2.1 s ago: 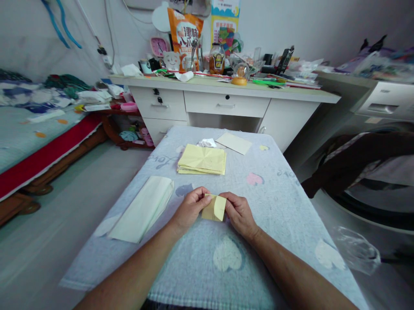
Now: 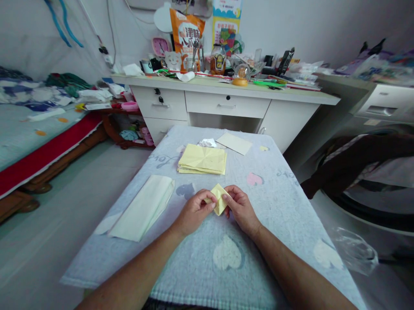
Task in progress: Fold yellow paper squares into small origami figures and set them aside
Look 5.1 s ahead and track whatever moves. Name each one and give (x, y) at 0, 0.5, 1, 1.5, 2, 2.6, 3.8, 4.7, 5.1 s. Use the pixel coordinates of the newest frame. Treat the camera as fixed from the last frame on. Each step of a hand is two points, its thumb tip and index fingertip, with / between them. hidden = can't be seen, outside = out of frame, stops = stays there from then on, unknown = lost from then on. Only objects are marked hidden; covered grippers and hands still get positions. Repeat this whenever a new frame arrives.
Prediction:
left hand: (217, 203)/(216, 202) (214, 202)/(215, 198) (216, 203)/(211, 194) (211, 202)/(216, 202) (208, 201)/(216, 202) (210, 208)/(219, 206) (214, 200)/(209, 204) (209, 200)/(215, 195) (211, 199)/(212, 197)
right hand: (224, 194)/(223, 194) (220, 206)/(215, 200) (221, 204)/(219, 204) (221, 203)/(218, 204) (222, 205)/(217, 204) (223, 205)/(217, 203) (219, 203)/(223, 185) (226, 196)/(222, 196) (226, 199)/(228, 192)

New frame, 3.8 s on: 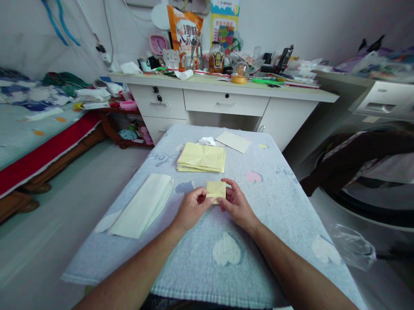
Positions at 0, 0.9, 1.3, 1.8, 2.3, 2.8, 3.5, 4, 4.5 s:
small folded yellow paper: (216, 192) (217, 194) (214, 201) (213, 207) (210, 208) (210, 207) stops
left hand: (213, 198)/(208, 202) (208, 198)/(214, 193) (210, 197)/(211, 194) (215, 196)/(216, 199) (212, 198)/(210, 205) (212, 200)/(210, 205) (214, 197)/(215, 195) (214, 199)/(212, 198) (208, 190)/(213, 199)
right hand: (217, 200)/(222, 182) (225, 193)/(221, 193) (225, 196)/(227, 189) (219, 202)/(218, 203) (218, 205)/(218, 206) (218, 205)/(217, 207) (217, 205)/(216, 206) (217, 202)/(219, 202) (213, 205)/(219, 203)

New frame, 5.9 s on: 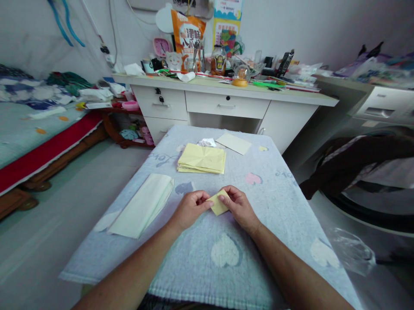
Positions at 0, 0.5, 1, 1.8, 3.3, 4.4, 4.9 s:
left hand: (214, 202)/(211, 206) (211, 201)/(210, 204) (210, 201)/(212, 200) (205, 212)/(215, 202) (205, 204)/(205, 205) stops
right hand: (221, 196)/(221, 199) (219, 199)/(219, 202) (223, 204)/(219, 198) (225, 210)/(216, 203) (219, 202)/(221, 203) stops

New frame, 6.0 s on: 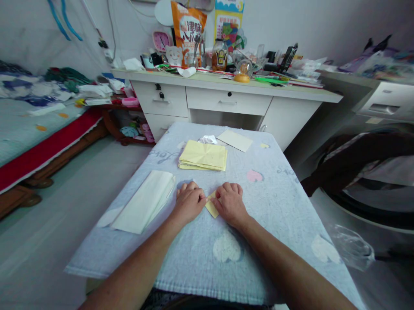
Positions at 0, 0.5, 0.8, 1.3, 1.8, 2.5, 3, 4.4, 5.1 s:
right hand: (212, 198)/(217, 198) (212, 199)/(218, 195) (214, 198)/(218, 195) (210, 199)/(218, 196) (214, 200)/(219, 196) (215, 201)/(217, 200) (216, 199)/(219, 198) (216, 196)/(222, 194) (229, 202)/(229, 182)

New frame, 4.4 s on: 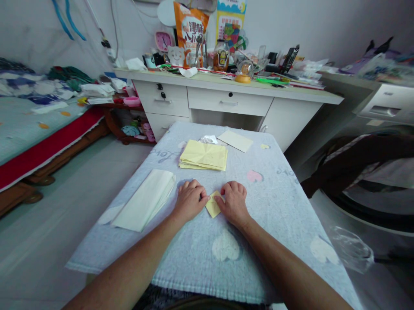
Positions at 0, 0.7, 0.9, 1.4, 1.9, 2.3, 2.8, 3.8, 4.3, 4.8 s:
left hand: (208, 197)/(204, 199) (208, 199)/(205, 197) (208, 199)/(207, 196) (214, 202)/(215, 195) (213, 206)/(212, 202) (213, 203)/(211, 204) stops
right hand: (216, 196)/(222, 194) (228, 202)/(229, 182) (233, 200)/(230, 185) (221, 204)/(222, 201) (223, 208)/(224, 209) (226, 205)/(226, 209) (229, 201)/(229, 201) (224, 205)/(227, 208) (219, 203)/(223, 198) (226, 208)/(223, 187)

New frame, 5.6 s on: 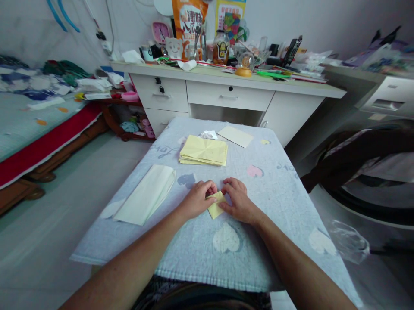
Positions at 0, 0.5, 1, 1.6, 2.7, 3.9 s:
small folded yellow paper: (217, 204) (218, 200) (215, 186) (220, 192) (214, 190) (214, 191)
left hand: (215, 198)/(216, 194) (219, 195)/(214, 198) (218, 195)/(217, 186) (211, 192)/(213, 189) (207, 195)/(206, 198) (206, 195)/(216, 189)
right hand: (220, 205)/(221, 195) (220, 194)/(222, 198) (223, 191)/(224, 186) (225, 195)/(223, 195) (222, 191)/(222, 193) (222, 191)/(224, 192)

